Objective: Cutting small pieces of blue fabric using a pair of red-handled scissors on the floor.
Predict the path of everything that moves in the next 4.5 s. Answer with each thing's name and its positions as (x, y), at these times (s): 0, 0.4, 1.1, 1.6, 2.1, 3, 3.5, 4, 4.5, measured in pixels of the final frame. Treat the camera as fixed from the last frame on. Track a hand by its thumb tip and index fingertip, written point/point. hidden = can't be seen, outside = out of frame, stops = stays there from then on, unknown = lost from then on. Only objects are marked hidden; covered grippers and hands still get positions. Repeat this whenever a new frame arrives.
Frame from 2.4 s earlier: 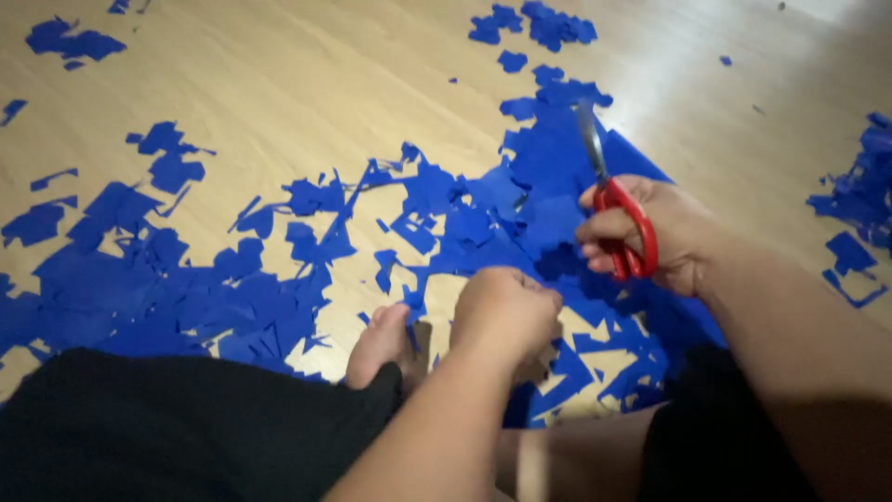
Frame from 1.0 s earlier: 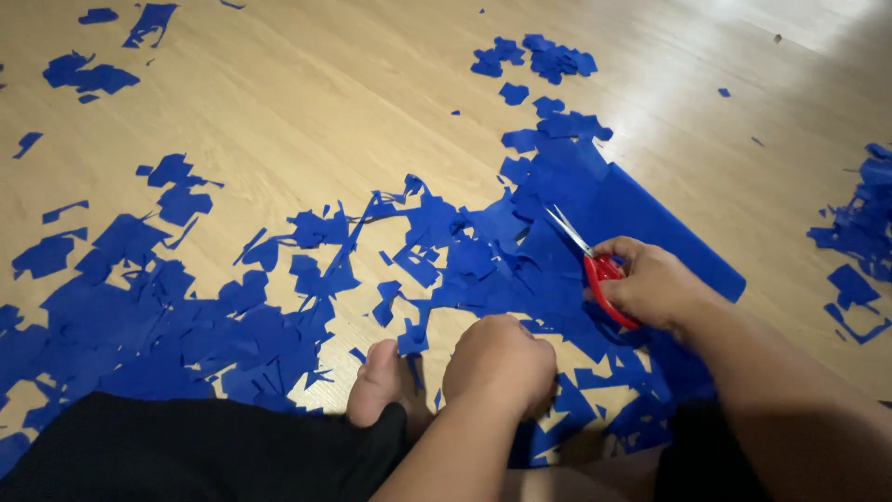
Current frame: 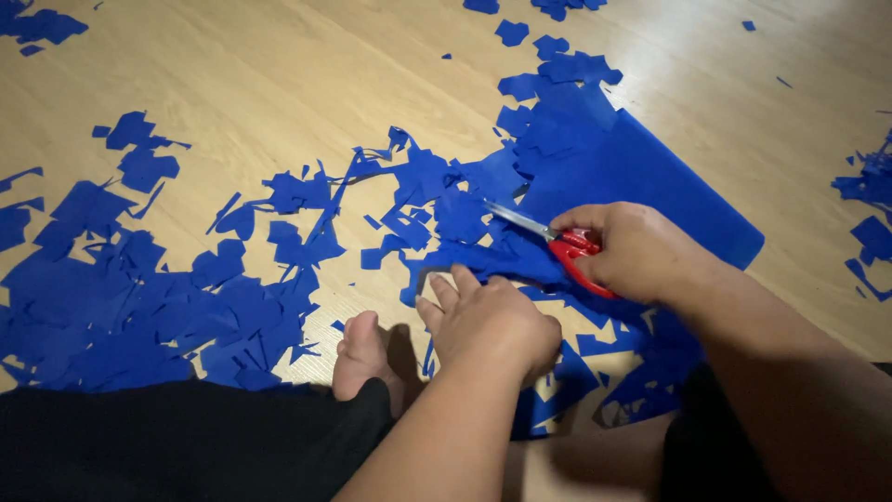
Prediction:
red-handled scissors: (560, 244) (554, 258) (560, 152) (545, 218) (533, 255) (604, 221) (622, 226) (565, 270) (568, 252)
left hand: (543, 314)/(486, 283) (517, 295)/(496, 279) (536, 333)/(510, 294) (496, 269)/(462, 211) (468, 270)/(457, 254) (606, 348)/(588, 260) (608, 324)/(581, 257) (499, 308)/(439, 287) (414, 268)/(402, 249)
right hand: (574, 263)/(553, 226) (571, 274)/(547, 243) (573, 167)/(563, 144) (562, 228)/(543, 202) (553, 263)/(524, 241) (570, 245)/(583, 203) (585, 253)/(595, 212) (577, 303)/(557, 255) (578, 294)/(564, 238)

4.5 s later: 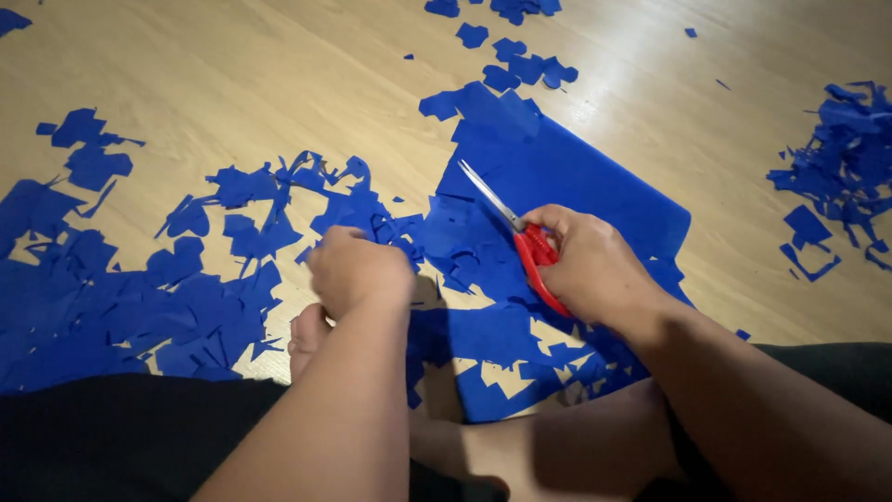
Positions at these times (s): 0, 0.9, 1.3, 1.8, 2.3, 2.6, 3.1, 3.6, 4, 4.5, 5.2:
red-handled scissors: (525, 240) (541, 242) (615, 180) (537, 282) (580, 272) (534, 257) (553, 205) (576, 197) (551, 210) (606, 176) (609, 173)
ragged blue fabric piece: (488, 335) (488, 335) (488, 335) (488, 335) (507, 309) (502, 299) (488, 238) (513, 235) (525, 273) (517, 223) (512, 220)
small blue fabric cutout: hidden hidden (429, 129) (337, 99) stops
left hand: (376, 260)/(365, 242) (413, 269)/(422, 277) (443, 279)/(438, 273) (433, 256)/(440, 252) (509, 374)/(494, 318) (465, 291)/(467, 288) (434, 257)/(433, 247) (516, 253)/(510, 241) (528, 274)/(522, 262) (479, 200)/(463, 203) (498, 176)/(492, 180)
right hand: (535, 280)/(522, 228) (539, 277)/(534, 224) (565, 192)/(596, 173) (542, 320)/(517, 284) (575, 301)/(562, 269) (532, 300)/(521, 249) (515, 234)/(533, 195) (514, 223)/(544, 185) (512, 235)/(525, 206) (541, 192)/(585, 172) (547, 181)/(588, 167)

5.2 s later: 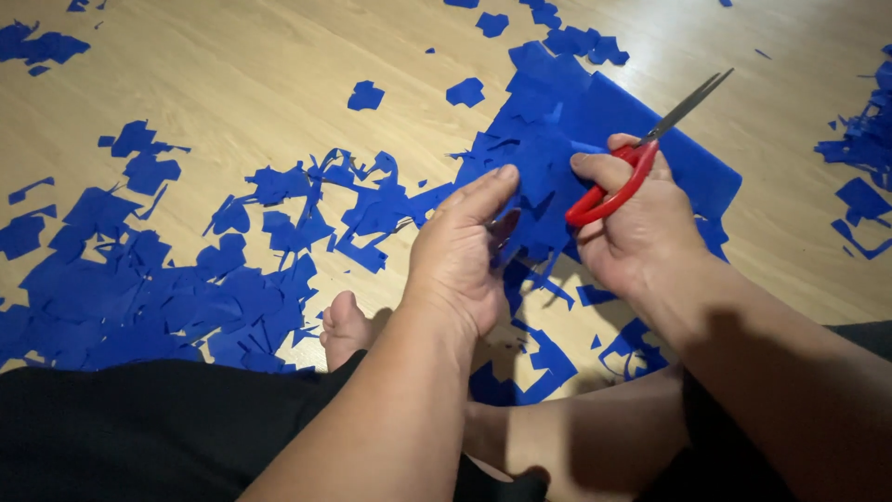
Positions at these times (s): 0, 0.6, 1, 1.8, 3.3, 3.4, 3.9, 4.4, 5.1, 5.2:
red-handled scissors: (638, 153) (603, 165) (628, 163) (562, 218) (582, 180) (600, 162) (580, 174) (600, 166) stops
ragged blue fabric piece: (538, 202) (527, 207) (541, 189) (527, 243) (523, 248) (522, 239) (533, 249) (530, 232) (538, 229) (539, 229)
left hand: (523, 161)/(517, 166) (515, 181)/(463, 175) (553, 243)/(541, 242) (518, 240)/(507, 221) (502, 230)/(505, 231) (473, 225)/(482, 220) (513, 220)/(532, 235) (507, 206)/(516, 221) (495, 217)/(487, 223) (509, 210)/(518, 228)
right hand: (573, 165)/(616, 149) (530, 208)/(572, 165) (551, 187)/(602, 157) (532, 269)/(537, 207) (545, 226)/(557, 174) (557, 216)/(564, 166) (543, 223)/(555, 177) (550, 203)/(564, 172) (550, 204)/(570, 160) (550, 206)/(570, 162)

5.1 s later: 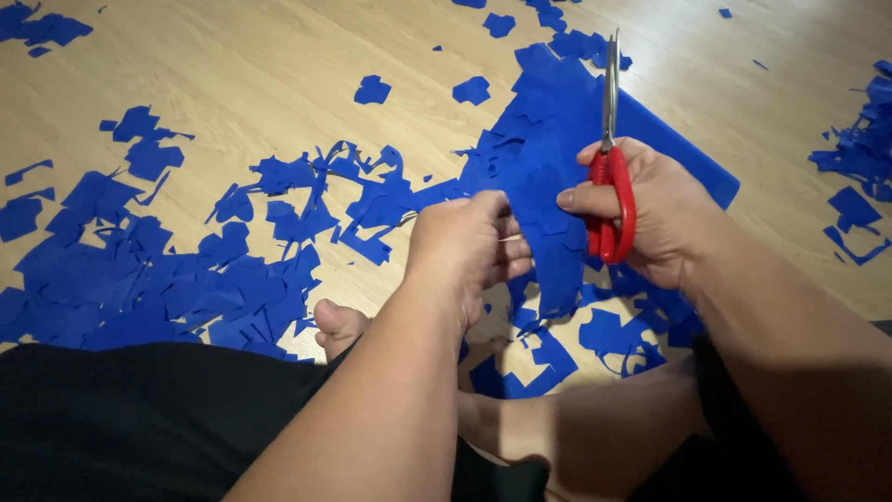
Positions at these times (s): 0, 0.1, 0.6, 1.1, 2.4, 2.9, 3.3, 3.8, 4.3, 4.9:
red-handled scissors: (610, 160) (607, 160) (609, 157) (596, 166) (603, 160) (597, 159) (597, 159) (593, 159) (625, 144) (609, 151)
ragged blue fabric piece: (546, 223) (547, 224) (547, 226) (539, 220) (534, 204) (535, 206) (535, 205) (515, 188) (525, 193) (530, 197)
left hand: (504, 211)/(496, 216) (518, 204)/(526, 222) (516, 211)/(533, 226) (514, 204)/(519, 217) (521, 190)/(521, 210) (521, 194)/(507, 215) (534, 199)/(528, 215) (514, 181)/(496, 195) (538, 191)/(523, 204) (543, 191)/(527, 199)
right hand: (557, 200)/(578, 158) (557, 202)/(577, 160) (555, 187)/(575, 154) (544, 204)/(568, 166) (554, 198)/(564, 162) (554, 206)/(563, 160) (549, 199)/(563, 156) (551, 187)/(561, 150) (566, 176)/(587, 137) (557, 185)/(574, 142)

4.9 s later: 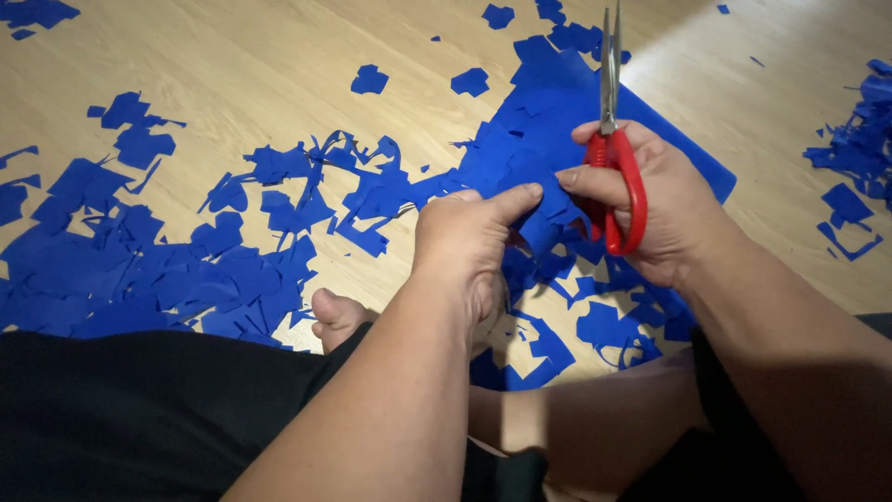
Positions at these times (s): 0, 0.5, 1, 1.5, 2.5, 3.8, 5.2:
red-handled scissors: (610, 142) (612, 141) (574, 186) (567, 199) (560, 199) (582, 192) (610, 149)
ragged blue fabric piece: (530, 188) (519, 185) (500, 164) (490, 160) (494, 152) (495, 166) (538, 223)
left hand: (544, 181)/(527, 190) (536, 182)/(516, 195) (506, 155)/(484, 170) (500, 151)/(472, 159) (532, 163)/(500, 159) (525, 177)/(499, 164) (535, 203)/(531, 213)
right hand: (557, 176)/(575, 133) (557, 178)/(574, 134) (548, 215)/(537, 199) (543, 226)/(532, 224) (528, 210)/(537, 226) (553, 206)/(577, 232) (560, 196)/(571, 156)

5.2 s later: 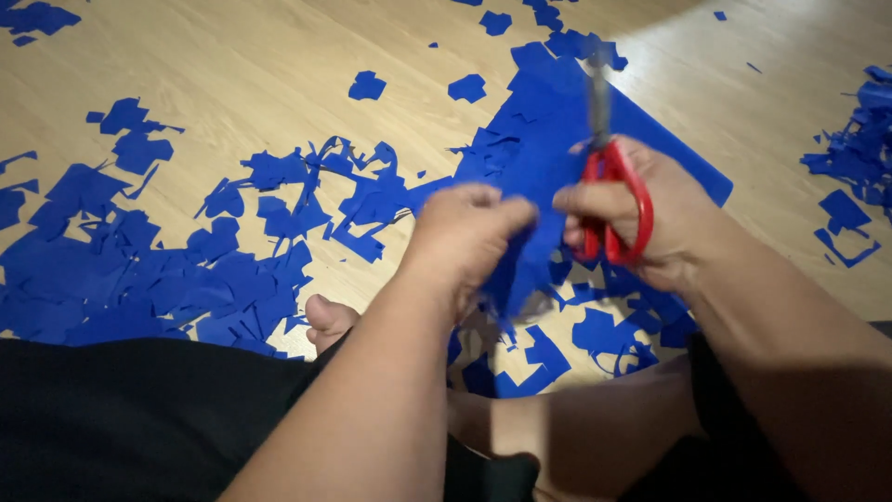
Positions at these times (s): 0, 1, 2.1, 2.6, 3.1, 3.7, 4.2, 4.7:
red-handled scissors: (605, 156) (603, 149) (571, 215) (572, 200) (578, 200) (579, 203) (643, 139) (609, 148)
ragged blue fabric piece: (532, 230) (499, 166) (416, 154) (429, 152) (429, 151) (426, 150) (496, 174) (531, 183)
left hand: (530, 210)/(526, 220) (517, 176)/(484, 196) (455, 154)/(456, 160) (478, 156)/(482, 159) (481, 153)/(485, 156) (480, 154)/(485, 155) (535, 197)/(542, 208) (509, 138)/(551, 196)
right hand: (555, 203)/(566, 162) (534, 176)/(575, 148) (563, 222)/(549, 254) (560, 208)/(537, 232) (564, 214)/(548, 234) (558, 215)/(552, 237) (589, 179)/(587, 144) (556, 195)/(568, 152)

